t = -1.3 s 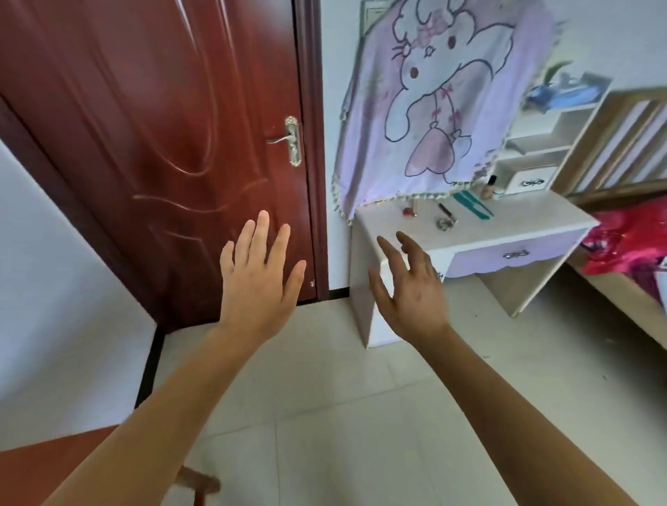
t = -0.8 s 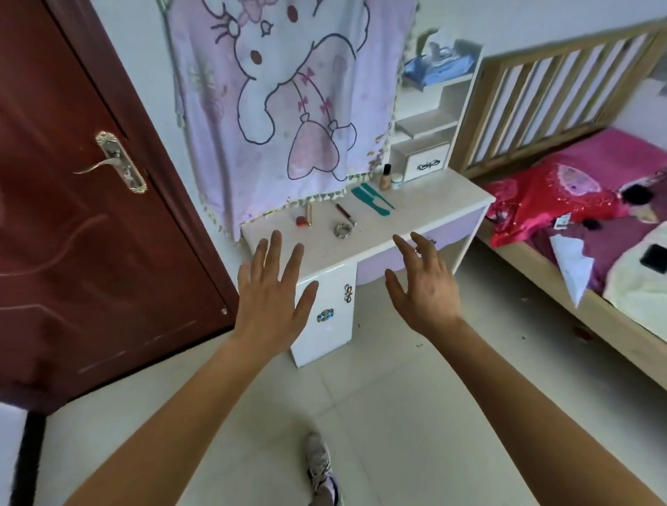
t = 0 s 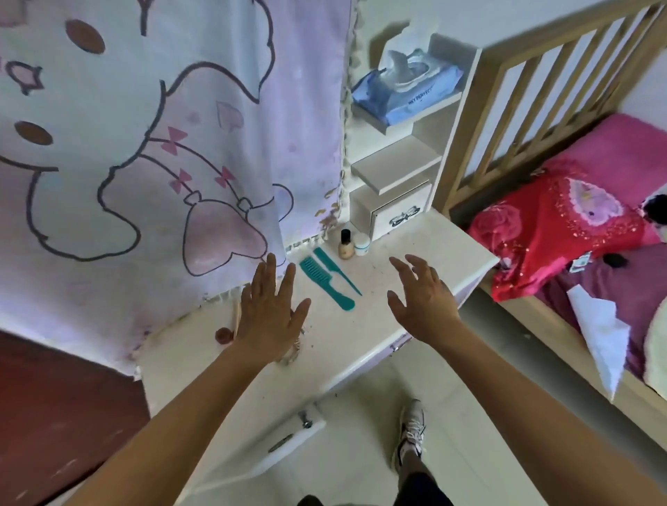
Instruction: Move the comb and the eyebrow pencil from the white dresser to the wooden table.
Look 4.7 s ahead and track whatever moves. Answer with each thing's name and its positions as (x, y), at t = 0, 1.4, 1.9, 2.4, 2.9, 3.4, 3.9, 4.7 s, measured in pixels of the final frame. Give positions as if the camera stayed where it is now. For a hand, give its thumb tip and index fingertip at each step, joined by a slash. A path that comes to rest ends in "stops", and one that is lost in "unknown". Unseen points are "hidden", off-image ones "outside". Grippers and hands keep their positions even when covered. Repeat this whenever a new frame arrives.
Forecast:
foundation bottle with black cap: (346, 245) (345, 249) (280, 247) outside hidden hidden hidden hidden
small white cream jar: (361, 244) (383, 271) (338, 236) (128, 447) hidden hidden hidden hidden
left hand: (305, 296)/(288, 261) (352, 246)/(347, 245) (289, 243)/(281, 238) outside unknown
right hand: (389, 290)/(395, 257) (381, 274)/(383, 263) (336, 244)/(334, 231) (135, 473)/(103, 457) unknown

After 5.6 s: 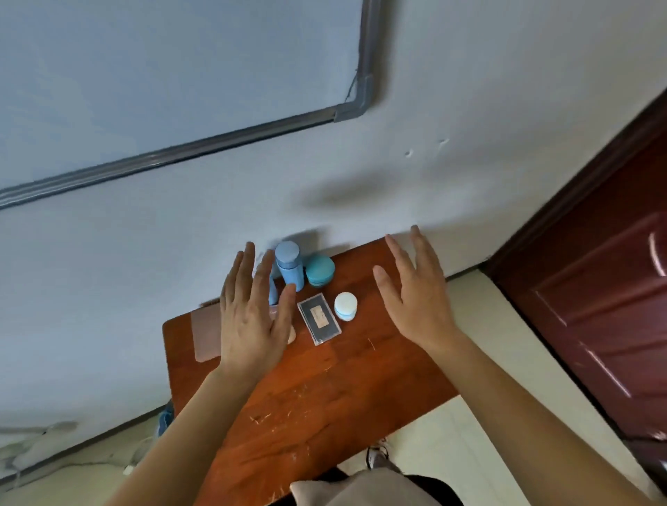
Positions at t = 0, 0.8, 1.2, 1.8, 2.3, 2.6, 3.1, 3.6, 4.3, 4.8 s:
left hand: (293, 286)/(273, 250) outside unknown

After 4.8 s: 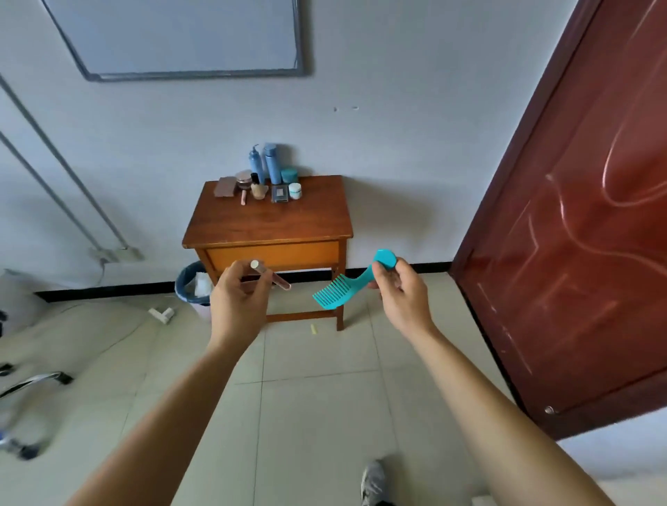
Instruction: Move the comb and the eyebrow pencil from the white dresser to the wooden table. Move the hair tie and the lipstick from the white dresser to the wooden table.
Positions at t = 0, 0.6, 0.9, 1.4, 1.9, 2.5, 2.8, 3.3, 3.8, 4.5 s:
teal wide-tooth comb: (352, 284) (292, 171) (267, 177) (266, 205) (265, 213) stops
reddish-brown cosmetic stick with white cap: (271, 275) (235, 153) (220, 171) (227, 207) (232, 210) stops
left hand: (266, 268)/(264, 266) (228, 151)/(228, 149) (210, 159)/(203, 161) (223, 196)/(219, 196) (230, 199)/(224, 201) (257, 125)/(255, 114) (332, 91)/(335, 71) (467, 180)/(505, 156) outside outside
right hand: (373, 263)/(370, 264) (301, 152)/(303, 154) (276, 159)/(280, 161) (278, 199)/(285, 202) (277, 212)/(292, 212) (318, 144)/(335, 133) (385, 125)/(409, 109) (502, 236)/(562, 232) outside outside

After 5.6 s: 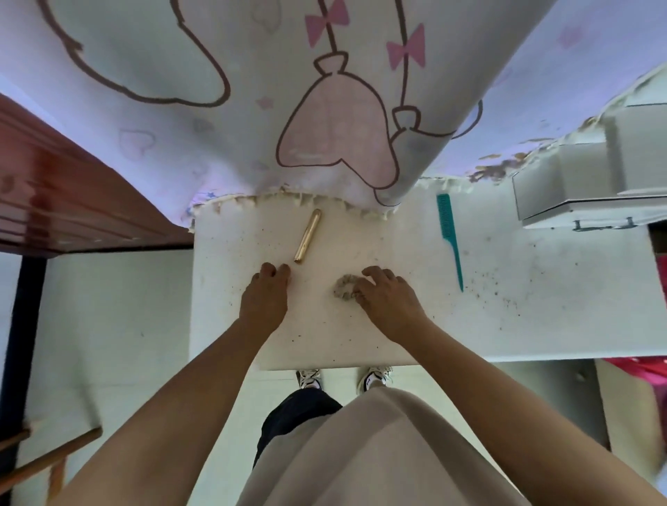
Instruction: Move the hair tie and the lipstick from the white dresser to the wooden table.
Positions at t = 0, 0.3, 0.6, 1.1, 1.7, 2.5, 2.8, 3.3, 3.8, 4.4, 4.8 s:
beige scrunchie hair tie: (348, 287) (337, 235) (122, 273) outside outside outside outside stops
left hand: (280, 286)/(281, 277) (240, 272)/(241, 262) outside outside outside outside outside outside outside outside (228, 301)/(242, 235)
right hand: (362, 293)/(360, 284) (341, 239)/(338, 228) (125, 289)/(118, 278) outside outside outside outside outside outside outside (336, 421)/(408, 404)

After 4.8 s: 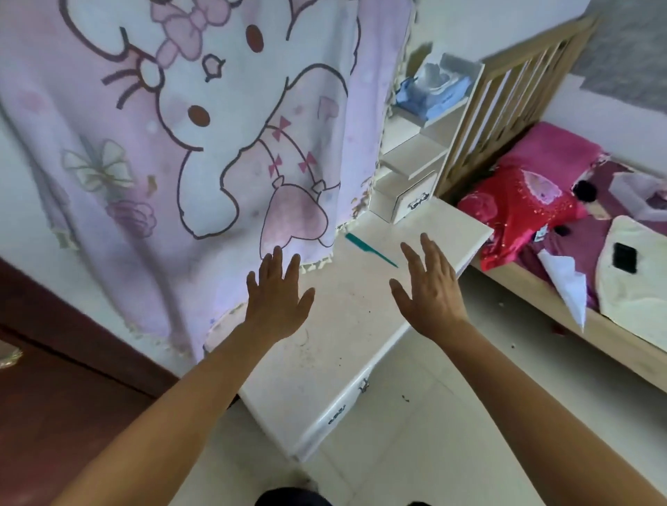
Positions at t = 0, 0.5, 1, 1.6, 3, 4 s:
teal rat-tail comb: (370, 249) (370, 249) (370, 249) (341, 262) hidden hidden
slim gold cosmetic tube: (289, 294) (289, 294) (289, 294) (289, 277) hidden hidden
left hand: (311, 286)/(295, 254) (309, 273)/(293, 256) (310, 301)/(291, 289) (291, 282)/(286, 272) unknown
right hand: (396, 280)/(408, 243) (377, 251)/(380, 231) (369, 263)/(357, 250) (352, 258)/(344, 256) unknown

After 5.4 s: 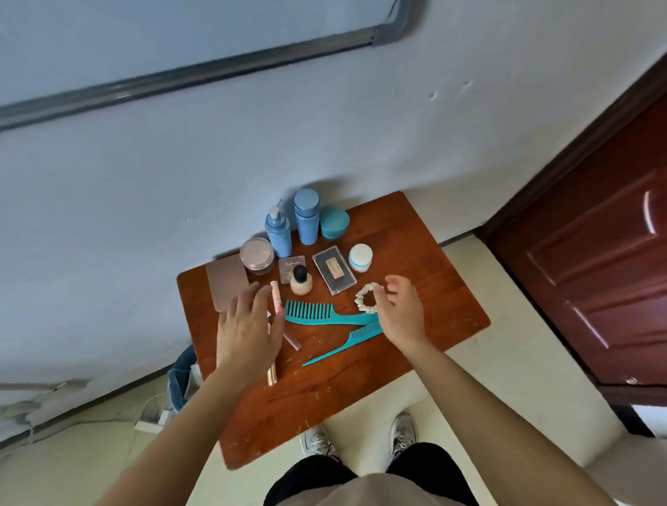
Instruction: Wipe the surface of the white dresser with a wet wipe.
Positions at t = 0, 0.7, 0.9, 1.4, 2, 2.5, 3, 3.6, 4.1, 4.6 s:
left hand: (286, 305)/(273, 283) outside outside outside unknown
right hand: (376, 281)/(388, 274) outside outside unknown

